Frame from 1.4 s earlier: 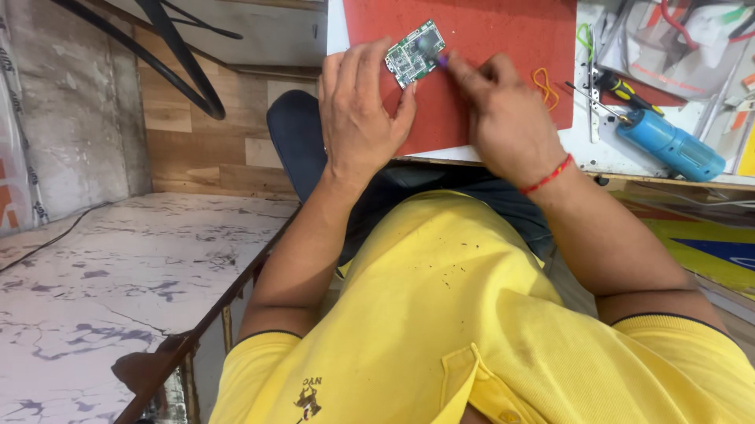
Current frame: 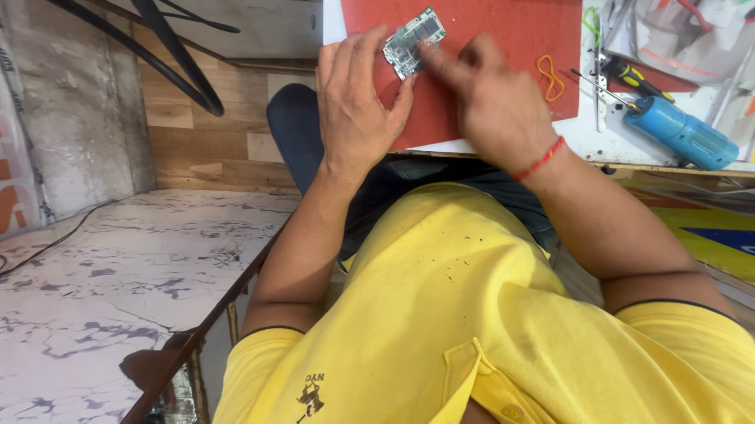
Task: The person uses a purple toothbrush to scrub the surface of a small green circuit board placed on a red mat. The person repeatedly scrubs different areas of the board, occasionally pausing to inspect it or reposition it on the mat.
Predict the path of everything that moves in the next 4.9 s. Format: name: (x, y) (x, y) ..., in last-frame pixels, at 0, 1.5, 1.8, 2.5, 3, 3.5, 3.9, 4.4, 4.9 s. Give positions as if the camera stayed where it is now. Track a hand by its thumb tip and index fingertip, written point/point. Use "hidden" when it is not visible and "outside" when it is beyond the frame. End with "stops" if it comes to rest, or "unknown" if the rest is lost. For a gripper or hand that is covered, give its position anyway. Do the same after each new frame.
purple toothbrush: (420, 51) (421, 25) (436, 18) (430, 22) (438, 21) (439, 19) (425, 51) (424, 36) (426, 28)
right hand: (465, 93)/(425, 49) (462, 86)/(427, 37) (469, 78)/(433, 30) (469, 83)/(434, 34) (470, 77)/(440, 30) (471, 75)/(440, 21) (468, 88)/(436, 42) (465, 81)/(438, 35) (466, 78)/(435, 31)

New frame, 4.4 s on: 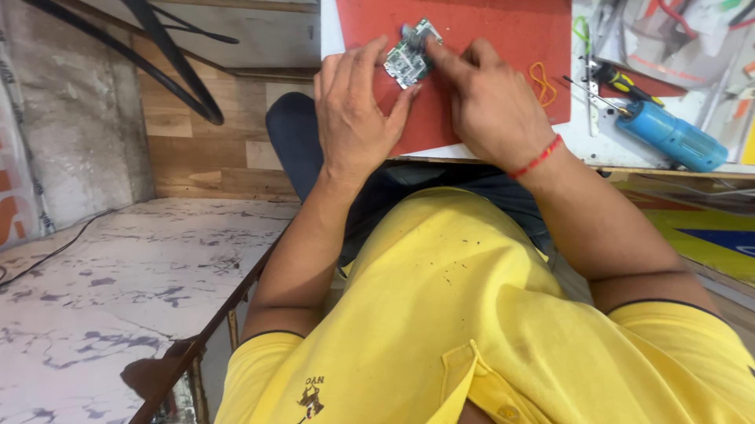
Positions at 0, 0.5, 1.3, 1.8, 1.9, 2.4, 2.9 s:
purple toothbrush: (420, 45) (422, 37) (429, 30) (421, 52) (415, 73) (403, 74) (425, 40)
right hand: (461, 87)/(434, 43) (461, 85)/(431, 40) (458, 80)/(432, 36) (457, 89)/(429, 52) (453, 106)/(419, 66) (456, 104)/(420, 61) (468, 96)/(438, 44)

